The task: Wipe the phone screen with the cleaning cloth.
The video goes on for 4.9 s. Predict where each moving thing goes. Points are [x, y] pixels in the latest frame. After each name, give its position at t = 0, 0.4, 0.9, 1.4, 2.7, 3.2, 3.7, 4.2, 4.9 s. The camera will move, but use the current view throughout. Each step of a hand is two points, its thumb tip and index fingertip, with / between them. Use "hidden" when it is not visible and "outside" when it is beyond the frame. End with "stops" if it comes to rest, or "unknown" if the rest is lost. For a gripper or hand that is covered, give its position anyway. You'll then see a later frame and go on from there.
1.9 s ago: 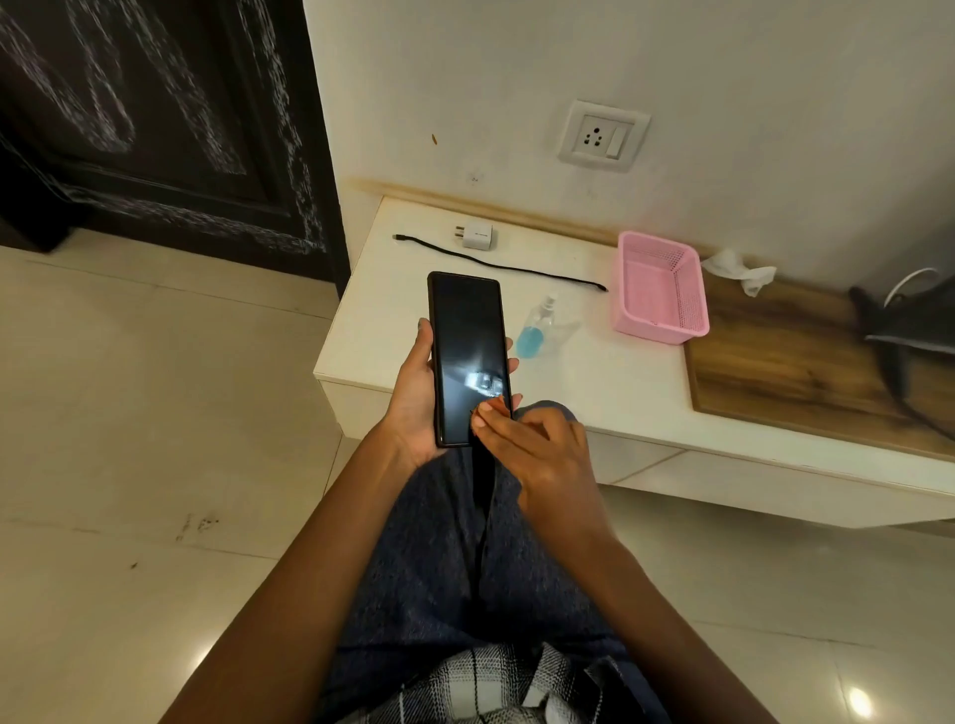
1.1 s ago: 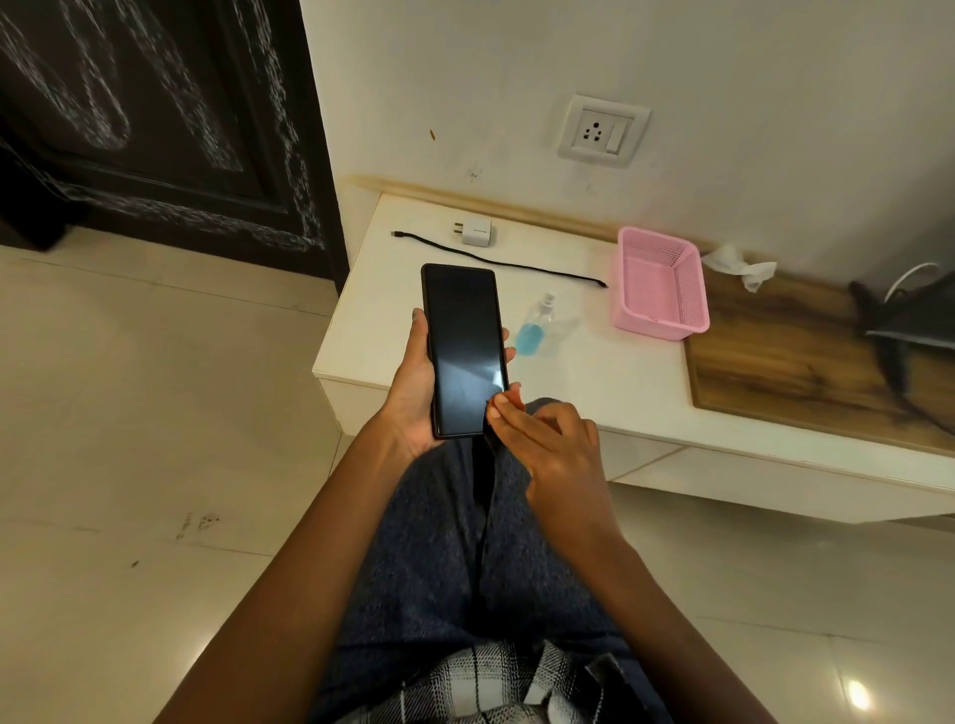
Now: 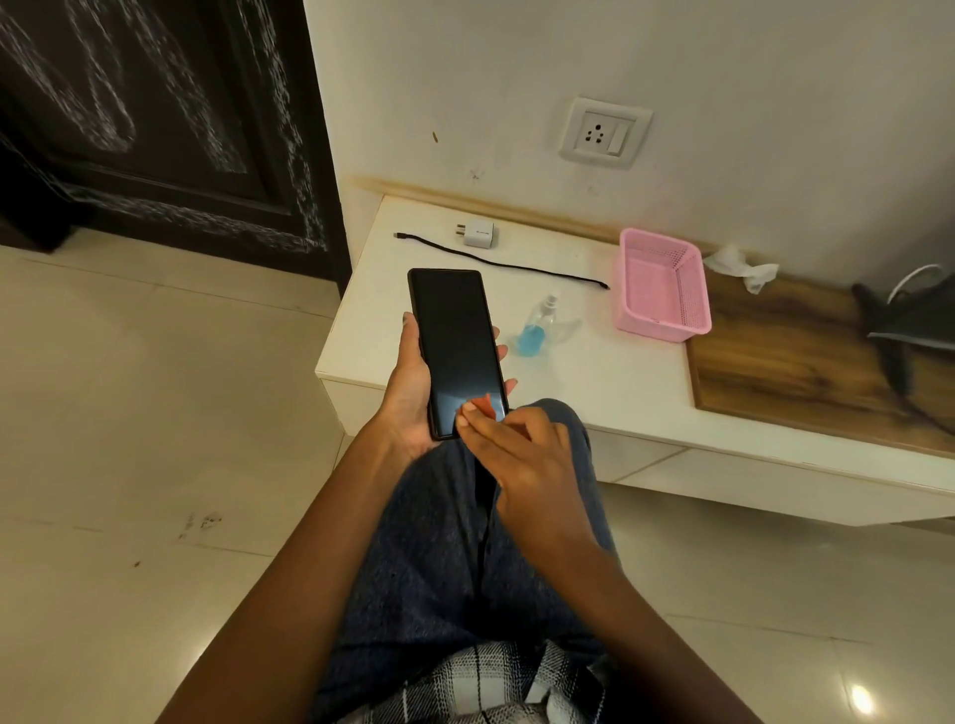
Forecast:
black smartphone: [458, 352] [463, 357] [469, 358] [476, 360] [490, 372] [471, 362] [486, 376] stops
orange cleaning cloth: [482, 406] [487, 401] [472, 397] [521, 368] [478, 368] [476, 452] [513, 392] [515, 394] [587, 340]
left hand: [414, 316]/[490, 329] [417, 320]/[498, 336] [427, 322]/[504, 340] [433, 319]/[505, 347] [459, 331]/[521, 362] [432, 321]/[506, 348] [457, 333]/[523, 356] [458, 334]/[529, 365] [461, 333]/[530, 358]
right hand: [499, 454]/[467, 414] [510, 447]/[475, 410] [486, 437]/[457, 407] [555, 420]/[515, 374] [494, 429]/[462, 374] [507, 453]/[459, 432] [510, 371]/[519, 334] [507, 391]/[516, 392] [589, 330]/[601, 309]

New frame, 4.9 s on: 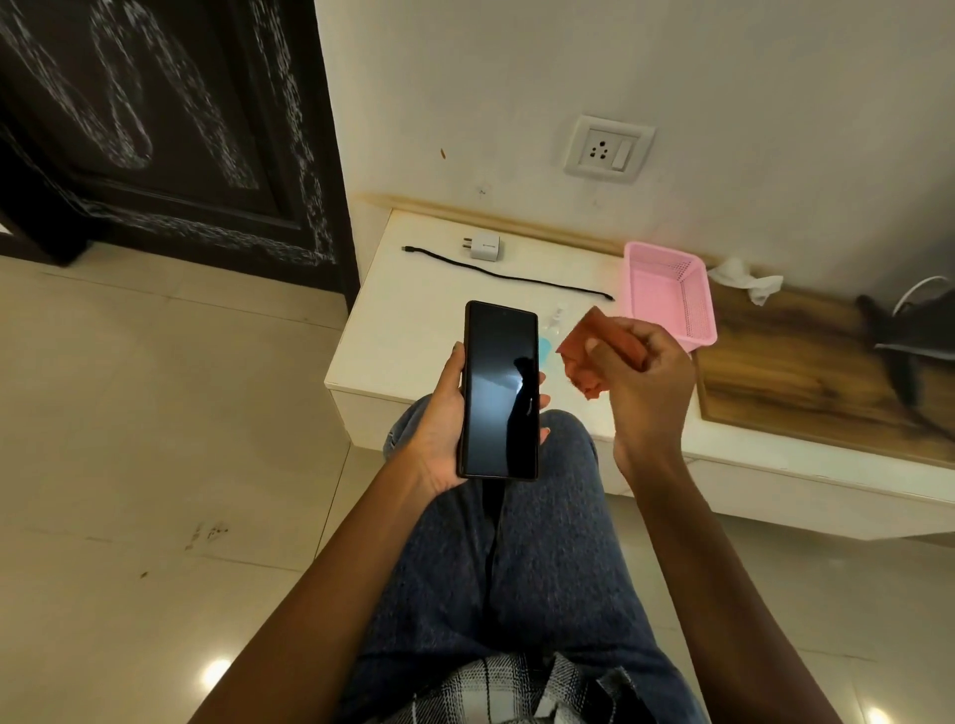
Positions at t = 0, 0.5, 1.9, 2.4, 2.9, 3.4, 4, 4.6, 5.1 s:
black smartphone: [500, 390] [509, 394] [513, 396] [503, 402] [504, 401] [490, 402] [497, 407] [483, 384] [476, 386]
orange cleaning cloth: [594, 351] [542, 339] [552, 331] [529, 343] [506, 355] [481, 368] [471, 400] [461, 434] [464, 448]
left hand: [470, 344]/[538, 368] [486, 345]/[549, 373] [488, 345]/[551, 378] [491, 353]/[548, 388] [495, 350]/[550, 383] [470, 350]/[532, 380] [478, 359]/[536, 382] [443, 344]/[516, 370] [433, 345]/[508, 368]
right hand: [596, 340]/[608, 320] [561, 352]/[547, 316] [572, 383]/[557, 322] [527, 358]/[510, 316] [525, 366]/[508, 323] [495, 406]/[478, 373] [505, 385]/[486, 351] [490, 465]/[463, 434] [486, 479]/[461, 448]

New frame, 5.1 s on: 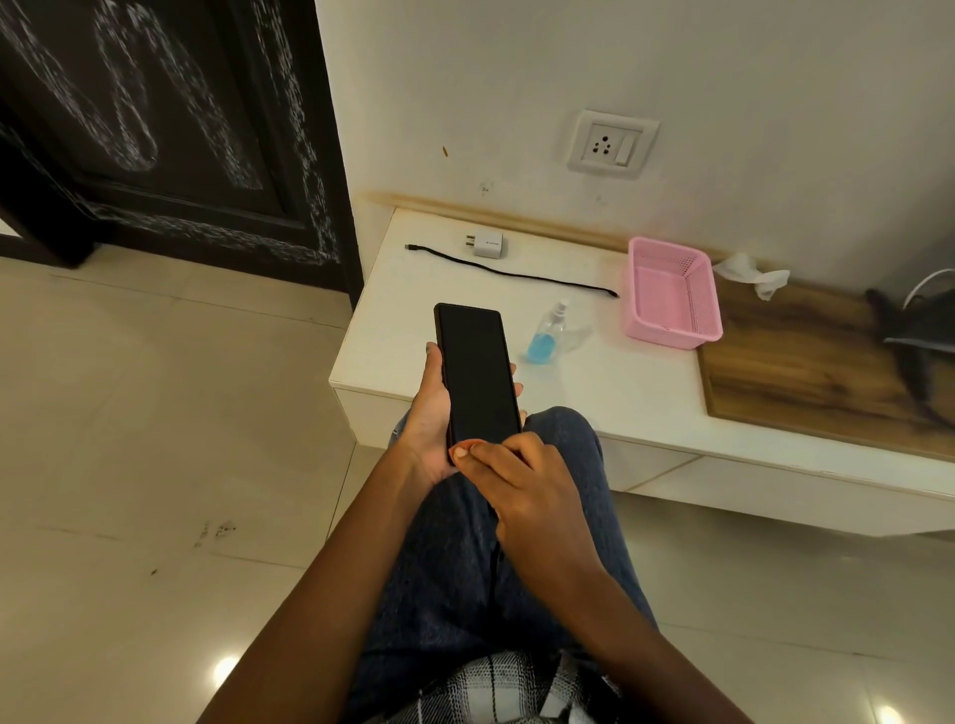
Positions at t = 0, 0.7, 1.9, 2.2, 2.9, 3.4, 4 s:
black smartphone: [479, 384] [470, 377] [496, 386] [481, 419] [490, 383] [505, 397] [483, 380]
orange cleaning cloth: [467, 446] [513, 428] [491, 366] [485, 351] [498, 403] [540, 316] [527, 389]
left hand: [436, 344]/[511, 366] [421, 346]/[501, 354] [461, 337]/[523, 364] [477, 344]/[527, 368] [446, 350]/[529, 381] [459, 346]/[529, 377] [426, 345]/[508, 367]
right hand: [489, 477]/[464, 447] [546, 447]/[516, 423] [528, 353]/[523, 302] [492, 345]/[493, 296] [525, 445]/[476, 412] [550, 369]/[514, 317] [542, 457]/[507, 405]

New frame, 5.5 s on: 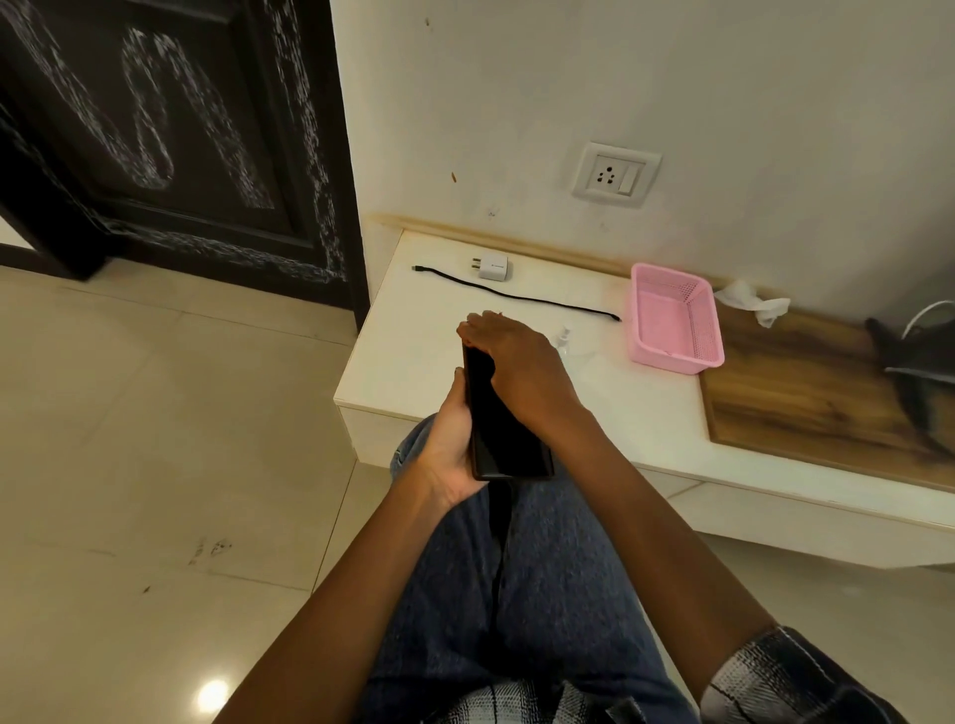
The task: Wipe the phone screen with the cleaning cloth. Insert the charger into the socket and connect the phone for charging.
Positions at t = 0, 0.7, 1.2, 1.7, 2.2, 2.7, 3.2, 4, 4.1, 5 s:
black smartphone: [497, 415] [485, 365] [491, 346] [489, 355] [484, 364] [482, 365] [473, 356] stops
orange cleaning cloth: hidden [553, 388] [535, 380] [520, 384] [515, 385] [522, 378] [592, 398] stops
left hand: [469, 366]/[527, 372] [441, 336]/[495, 350] [453, 315]/[494, 337] [471, 326]/[487, 342] [447, 316]/[467, 341] [441, 312]/[456, 339] [518, 349]/[509, 333] [525, 360]/[521, 335] [507, 347]/[504, 324] [444, 308]/[430, 291]
right hand: [495, 357]/[467, 328] [569, 390]/[555, 367] [532, 382]/[515, 359] [522, 384]/[504, 371] [516, 365]/[509, 365] [530, 358]/[531, 356] [602, 385]/[607, 376] [622, 353]/[611, 340] [616, 318]/[602, 305] [488, 277]/[495, 250]

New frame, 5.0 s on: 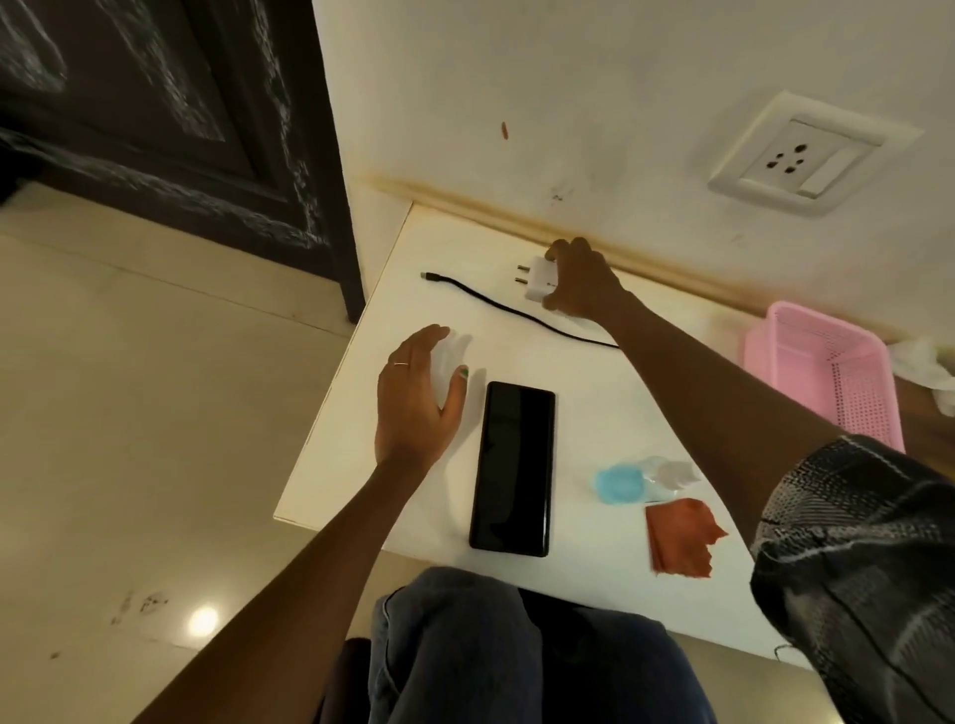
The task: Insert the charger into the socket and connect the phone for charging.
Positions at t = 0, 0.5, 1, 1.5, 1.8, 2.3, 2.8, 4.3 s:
white charger adapter: [545, 279] [456, 351] [441, 353] [445, 351] [445, 352] [450, 353] [454, 358] [753, 200]
black charging cable: [561, 331] [561, 331] [449, 280] [490, 292] [599, 378] [588, 349] [576, 334] [734, 322]
left hand: [465, 365]/[444, 329] [483, 377]/[431, 321] [457, 359]/[427, 325] [455, 362]/[426, 320] [455, 363]/[427, 321] [451, 362]/[432, 319] [450, 367]/[444, 327] [465, 369]/[432, 325]
right hand: [538, 301]/[553, 254] [444, 376]/[444, 308] [443, 286]/[456, 267] [494, 294]/[476, 290] [473, 351]/[470, 339] [477, 350]/[469, 348] [487, 358]/[479, 365] [718, 213]/[761, 206]

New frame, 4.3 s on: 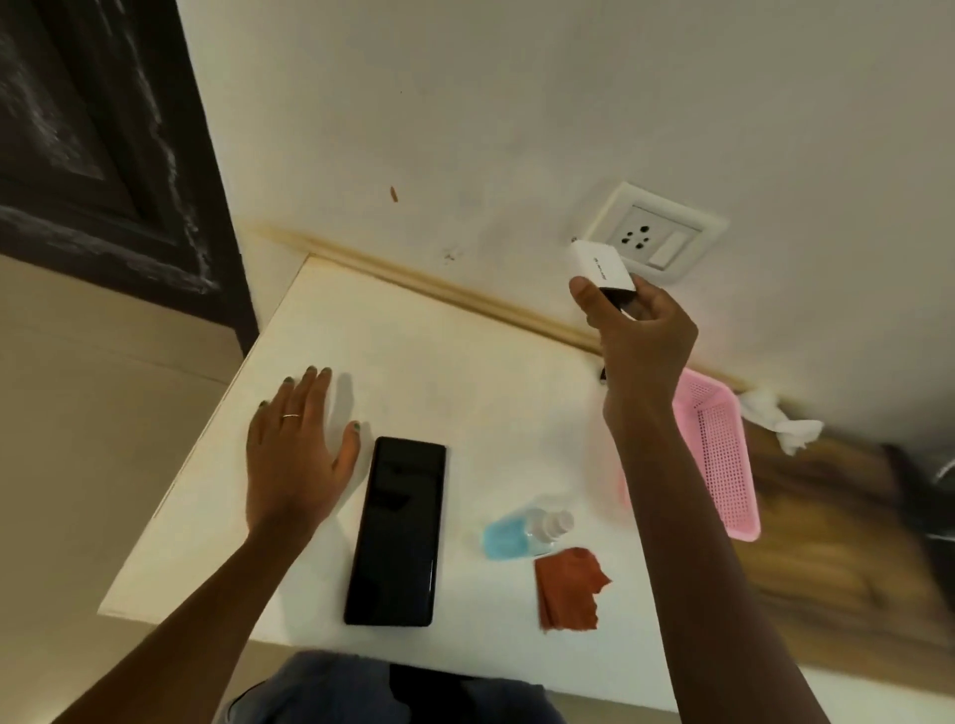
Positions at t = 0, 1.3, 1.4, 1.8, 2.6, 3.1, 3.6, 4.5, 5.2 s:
black smartphone: [397, 530] [397, 530] [397, 530] [397, 530] [397, 530] [397, 530] [397, 530] [395, 516] [355, 434]
white charger adapter: [603, 270] [630, 270] [630, 267] [636, 255] stops
black charging cable: [604, 375] [654, 381] [658, 381] [614, 386] [657, 363] [727, 421] [637, 552] [486, 419] [472, 385]
left hand: [353, 423]/[321, 377] [353, 419]/[321, 385] [354, 420]/[322, 385] [353, 424]/[322, 387] [356, 427]/[321, 392] [448, 491]/[431, 455] [434, 544]/[433, 519] [335, 490]/[361, 508] [308, 426]/[377, 402]
right hand: [574, 280]/[613, 275] [601, 266]/[646, 281] [604, 262]/[651, 276] [604, 249]/[650, 268] [648, 350]/[642, 373] [743, 420]/[744, 433] [648, 579]/[661, 527] [460, 525]/[440, 518] [484, 475]/[470, 461]

